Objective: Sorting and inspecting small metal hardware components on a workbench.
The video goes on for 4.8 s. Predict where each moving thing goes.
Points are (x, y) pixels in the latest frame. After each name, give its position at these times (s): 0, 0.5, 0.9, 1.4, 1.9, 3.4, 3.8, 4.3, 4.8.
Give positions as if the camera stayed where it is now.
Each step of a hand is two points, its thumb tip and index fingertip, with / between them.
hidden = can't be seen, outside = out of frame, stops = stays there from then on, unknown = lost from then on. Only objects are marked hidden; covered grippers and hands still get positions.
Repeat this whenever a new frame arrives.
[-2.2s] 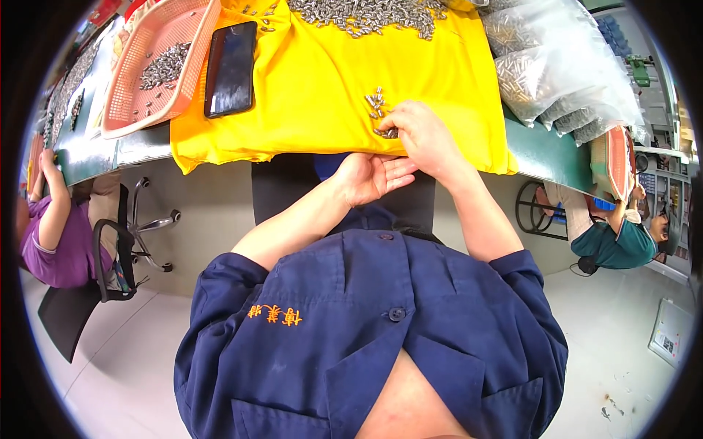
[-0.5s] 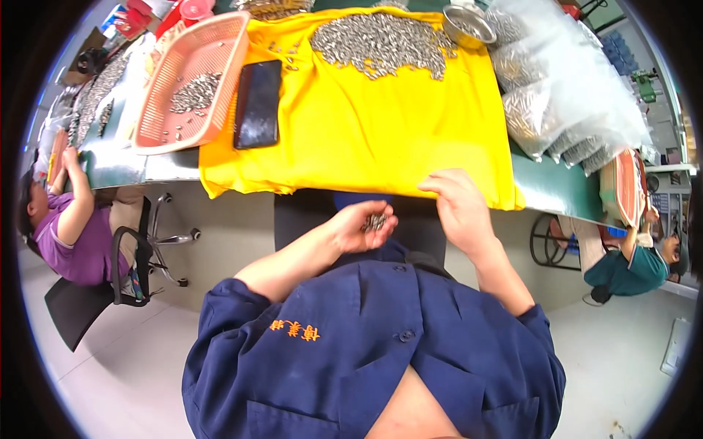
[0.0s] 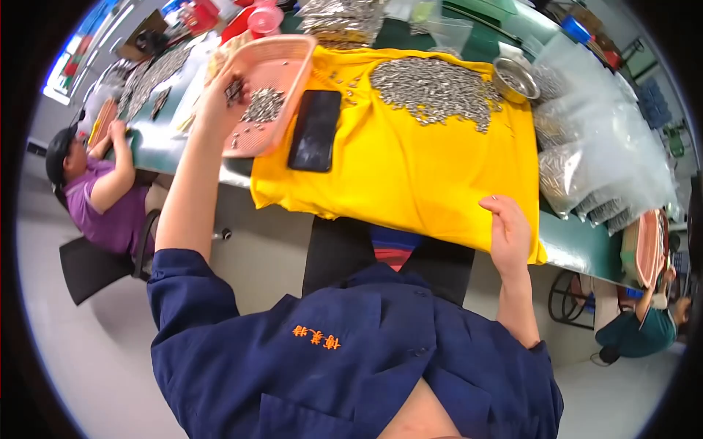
small steel bowl of metal parts: (515, 79) (515, 79) (516, 86) (528, 73) (512, 58) (505, 57) stops
yellow cloth: (412, 148) (412, 148) (428, 168) (431, 175) (431, 168) (426, 151) (424, 145) (416, 160) (412, 157)
large pile of small metal parts: (434, 90) (434, 90) (451, 104) (449, 107) (451, 103) (444, 90) (440, 83) (436, 78) (436, 78)
left hand: (238, 73)/(245, 76) (368, 54)/(371, 44) (469, 72)/(470, 68) (491, 79)/(489, 74) (481, 86)/(490, 91) (394, 47)/(396, 43) (384, 24)/(387, 21) (366, 33)/(369, 26) (332, 70)/(333, 70)
right hand: (501, 218)/(490, 205) (528, 139)/(526, 131) (526, 98)/(522, 107) (536, 92)/(533, 92) (525, 73)/(520, 72) (525, 85)/(526, 84) (538, 73)/(537, 72) (525, 77)/(524, 78) (523, 89)/(534, 79)

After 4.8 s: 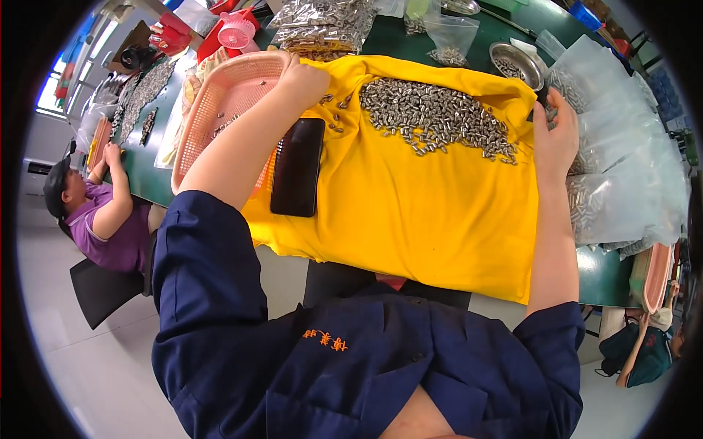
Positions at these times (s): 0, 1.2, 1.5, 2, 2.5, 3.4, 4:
yellow cloth: (409, 176) (399, 173) (396, 170) (390, 167) (398, 171) stops
left hand: (314, 84)/(315, 82) (318, 71)/(318, 64) (304, 55)/(305, 47) (312, 60)/(313, 51) (321, 105)/(329, 91) (324, 119)/(326, 114) (321, 114)/(323, 107)
right hand: (537, 104)/(549, 91) (337, 82)/(341, 72) (356, 104)/(353, 99) (384, 124)/(382, 118) (358, 146)/(366, 146) (352, 149)/(355, 145) (349, 134)/(358, 130)

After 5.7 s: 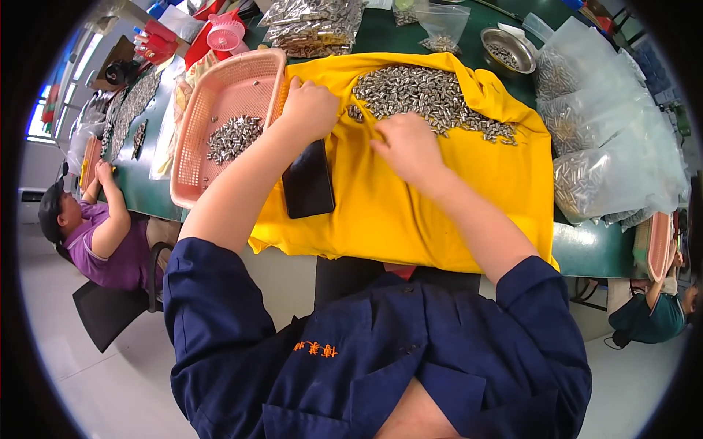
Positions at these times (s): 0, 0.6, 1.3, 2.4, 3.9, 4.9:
yellow cloth: (401, 162) (406, 163) (424, 163) (422, 169) (419, 163) (419, 163)
large pile of small metal parts: (417, 97) (417, 97) (432, 101) (423, 104) (419, 98) (419, 98)
left hand: (334, 115)/(321, 107) (331, 103)/(327, 93) (372, 52)/(367, 48) (368, 55)/(359, 48) (391, 137)/(394, 130) (416, 148)/(419, 142)
right hand: (381, 137)/(386, 127) (438, 116)/(452, 91) (532, 96)/(533, 98) (538, 101)/(549, 106) (489, 119)/(484, 98) (470, 133)/(459, 135)

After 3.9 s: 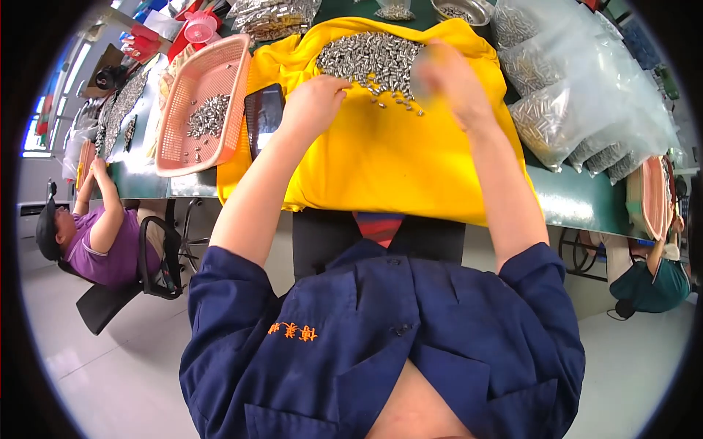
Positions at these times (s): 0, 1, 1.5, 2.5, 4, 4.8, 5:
thin metal gauge pin: hidden hidden (416, 76) (419, 84) (402, 85) (415, 89) (422, 86)
small metal sleeve: hidden (375, 93) (391, 91) (398, 92) (401, 90) (407, 98) (405, 90)
left hand: (343, 95)/(347, 89) (370, 103)/(374, 99) (386, 95)/(391, 87) (394, 93)/(397, 86) (400, 87)/(406, 85) (411, 101)/(415, 97) (403, 95)/(408, 87)
right hand: (435, 65)/(429, 49) (420, 83)/(411, 86) (423, 80)/(410, 76) (427, 84)/(413, 78) (409, 95)/(403, 94) (411, 92)/(403, 82) (426, 85)/(417, 82)

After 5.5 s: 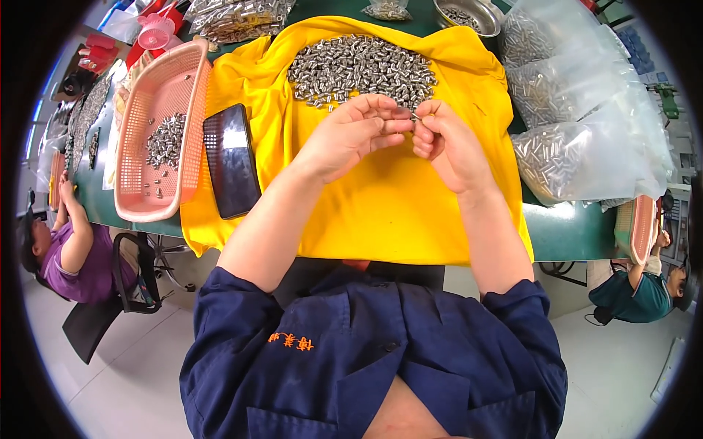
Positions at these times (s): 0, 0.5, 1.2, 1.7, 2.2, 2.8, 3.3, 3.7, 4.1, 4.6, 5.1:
thin metal gauge pin: (417, 117) (418, 113) (419, 125) (416, 130) (412, 129) (410, 129) (414, 127) (415, 127) (413, 127) (432, 121) (420, 130)
small metal sleeve: (381, 120) (385, 110) (394, 120) (399, 127) (398, 126) (393, 127) (397, 119) (400, 124) (400, 125) (385, 109) (403, 126)
left hand: (382, 115)/(394, 104) (379, 107)/(396, 118) (388, 122)/(396, 111) (393, 131)/(398, 120) (393, 130)/(396, 121) (387, 132)/(387, 123) (386, 117)/(394, 112) (388, 121)/(396, 116) (394, 125)/(398, 119) (384, 117)/(386, 109) (392, 129)/(393, 120)
right hand: (427, 114)/(421, 117) (426, 110)/(416, 111) (419, 126)/(416, 120) (418, 132)/(420, 127) (416, 133)/(418, 129) (412, 132)/(414, 126) (417, 130)/(416, 123) stops

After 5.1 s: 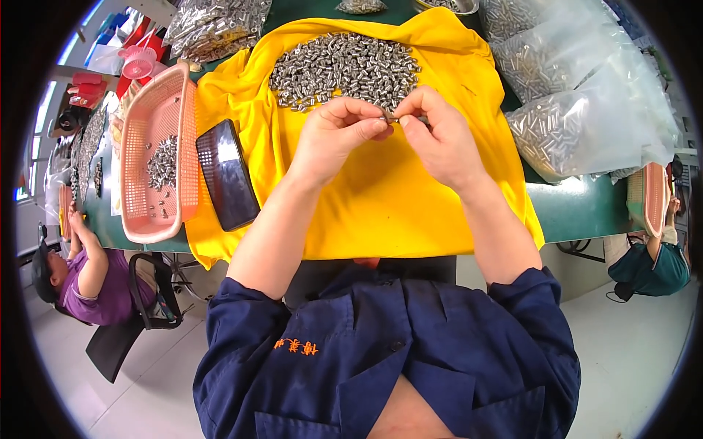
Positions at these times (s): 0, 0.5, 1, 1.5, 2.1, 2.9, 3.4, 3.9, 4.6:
yellow cloth: (357, 139) (357, 139) (357, 139) (357, 139) (372, 138) (355, 140) stops
thin metal gauge pin: (404, 120) (400, 119) (434, 92) (429, 85) (429, 88) (427, 87) (401, 121) (396, 124) (401, 122)
small metal sleeve: (388, 119) (387, 119) (339, 95) hidden hidden hidden hidden hidden hidden
left hand: (377, 122)/(377, 114) (379, 124)/(378, 115) (347, 103)/(343, 96) (427, 6)/outside (416, 35)/(420, 21) (364, 125)/(369, 120) (372, 128)/(374, 116) (377, 132)/(378, 120) (365, 121)/(368, 110)
right hand: (403, 121)/(402, 117) (398, 123)/(399, 116) (423, 103)/(425, 99) (425, 91)/(424, 86) (423, 93)/(420, 90) (423, 87)/(420, 83) (400, 123)/(400, 117) (400, 129)/(400, 123) (399, 122)/(400, 118)

